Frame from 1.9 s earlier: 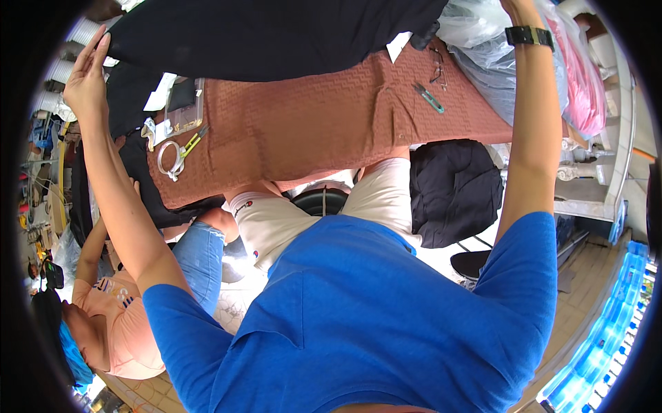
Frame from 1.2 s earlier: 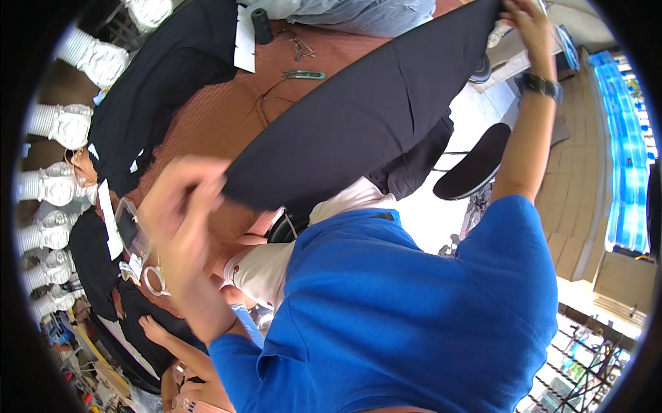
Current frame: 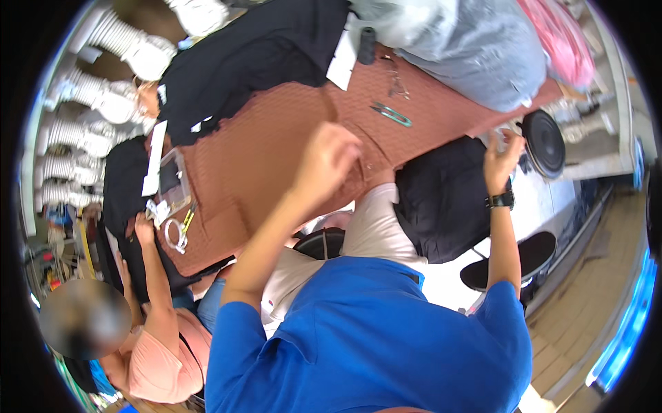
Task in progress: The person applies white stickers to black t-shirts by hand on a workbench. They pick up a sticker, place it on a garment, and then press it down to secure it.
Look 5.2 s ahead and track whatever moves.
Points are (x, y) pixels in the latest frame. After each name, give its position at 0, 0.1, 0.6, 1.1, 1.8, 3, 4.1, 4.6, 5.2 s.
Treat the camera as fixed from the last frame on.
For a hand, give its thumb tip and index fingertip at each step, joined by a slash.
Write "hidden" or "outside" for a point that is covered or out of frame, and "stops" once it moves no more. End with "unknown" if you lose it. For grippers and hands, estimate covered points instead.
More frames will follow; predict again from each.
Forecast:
black t-shirt: (248, 62) (248, 62) (248, 62) (238, 66) (210, 151) (248, 221) (288, 180) (276, 195) (259, 192)
left hand: (355, 152)/(355, 145) (262, 98)/(258, 91) (220, 78)/(216, 82) (212, 93)/(210, 94) (136, 146)/(147, 121) (107, 235)/(99, 225) (252, 251)/(244, 251) (219, 275)/(220, 275) (232, 158)/(215, 151)
right hand: (493, 133)/(503, 133) (412, 107)/(418, 102) (242, 74)/(236, 69) (231, 68)/(233, 67) (201, 49)/(202, 53) (372, 24)/(366, 10) (390, 171)/(396, 174) (404, 179)/(409, 177) (292, 124)/(292, 101)

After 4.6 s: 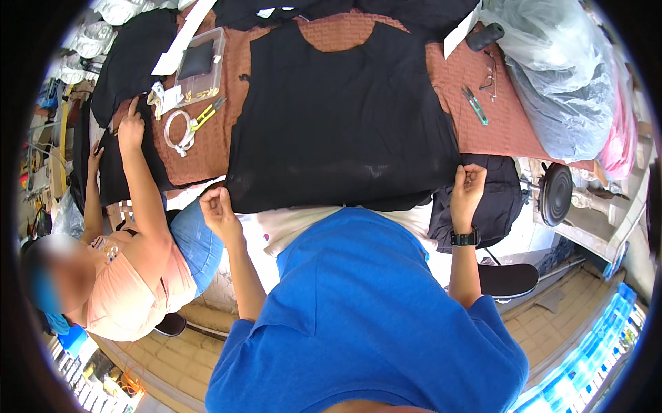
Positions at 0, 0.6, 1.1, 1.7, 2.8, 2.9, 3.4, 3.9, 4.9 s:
white notched paper template: (461, 29) (461, 29) (469, 22) (346, 82) (366, 71) stops
left hand: (220, 190)/(220, 190) (287, 61)/(269, 45) (398, 82)/(398, 55) (352, 89)/(336, 62) (335, 80)/(327, 53) (346, 86)/(342, 58) (307, 52)/(291, 32) (362, 115)/(354, 78) (360, 124)/(354, 80)
right hand: (457, 166)/(462, 167) (377, 59)/(387, 37) (435, 40)/(450, 33) (367, 97)/(370, 77) (372, 45)/(377, 29) stops

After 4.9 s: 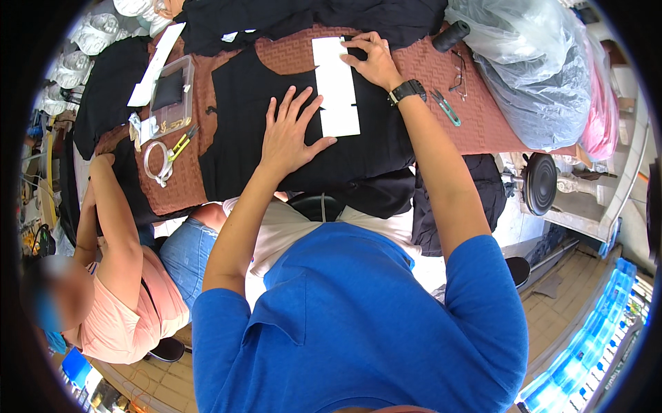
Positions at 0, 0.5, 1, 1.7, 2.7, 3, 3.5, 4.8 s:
left hand: (331, 140)/(322, 97) (331, 139)/(322, 97) (331, 138)/(324, 97) (343, 126)/(342, 102) (344, 123)/(345, 99) (345, 121)/(346, 99) (351, 122)/(350, 100) (349, 121)/(345, 98)

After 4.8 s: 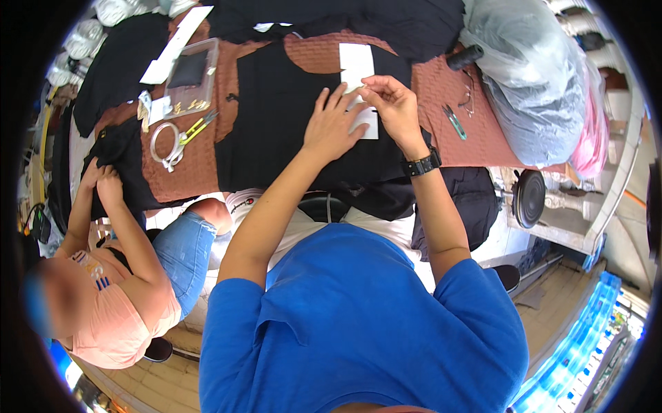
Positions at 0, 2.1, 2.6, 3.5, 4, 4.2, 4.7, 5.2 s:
small gold emblem: (361, 89) (373, 110) stops
right hand: (360, 91)/(360, 83) (375, 108)/(379, 106) stops

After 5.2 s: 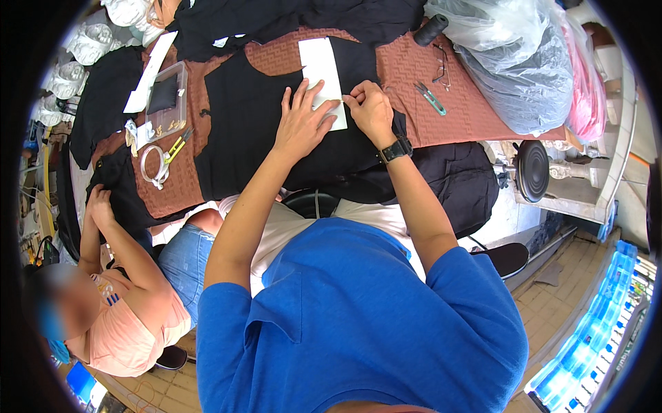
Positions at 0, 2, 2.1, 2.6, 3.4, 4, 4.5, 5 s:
small whitish sticker: hidden (240, 71) (293, 69) (341, 98) stops
right hand: (347, 99)/(356, 97) (237, 68)/(241, 62) (294, 68)/(296, 63) (346, 96)/(341, 88) (344, 96)/(337, 84) (343, 95)/(336, 80) (345, 92)/(336, 76) (361, 111)/(351, 95)

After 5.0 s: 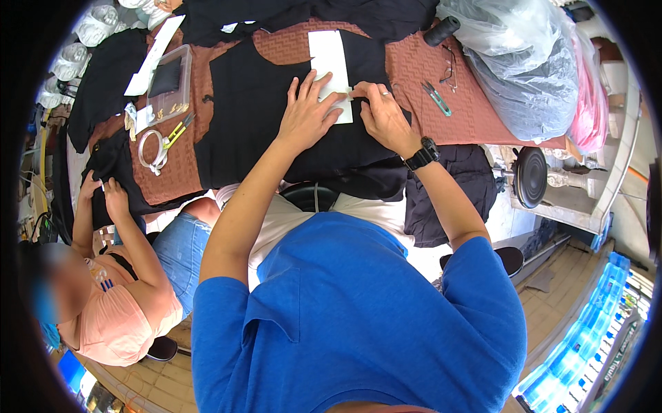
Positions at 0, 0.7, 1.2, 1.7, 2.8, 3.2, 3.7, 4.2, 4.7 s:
white notched paper template: (330, 77) (330, 77) (330, 76) (331, 73) (421, 25) stops
right hand: (367, 106)/(359, 89) (360, 104)/(354, 89) (358, 110)/(352, 93) (356, 109)/(352, 94) (342, 131)/(345, 115) (346, 130)/(348, 114) (347, 132)/(348, 116) (344, 139)/(347, 118) (369, 113)/(366, 84)

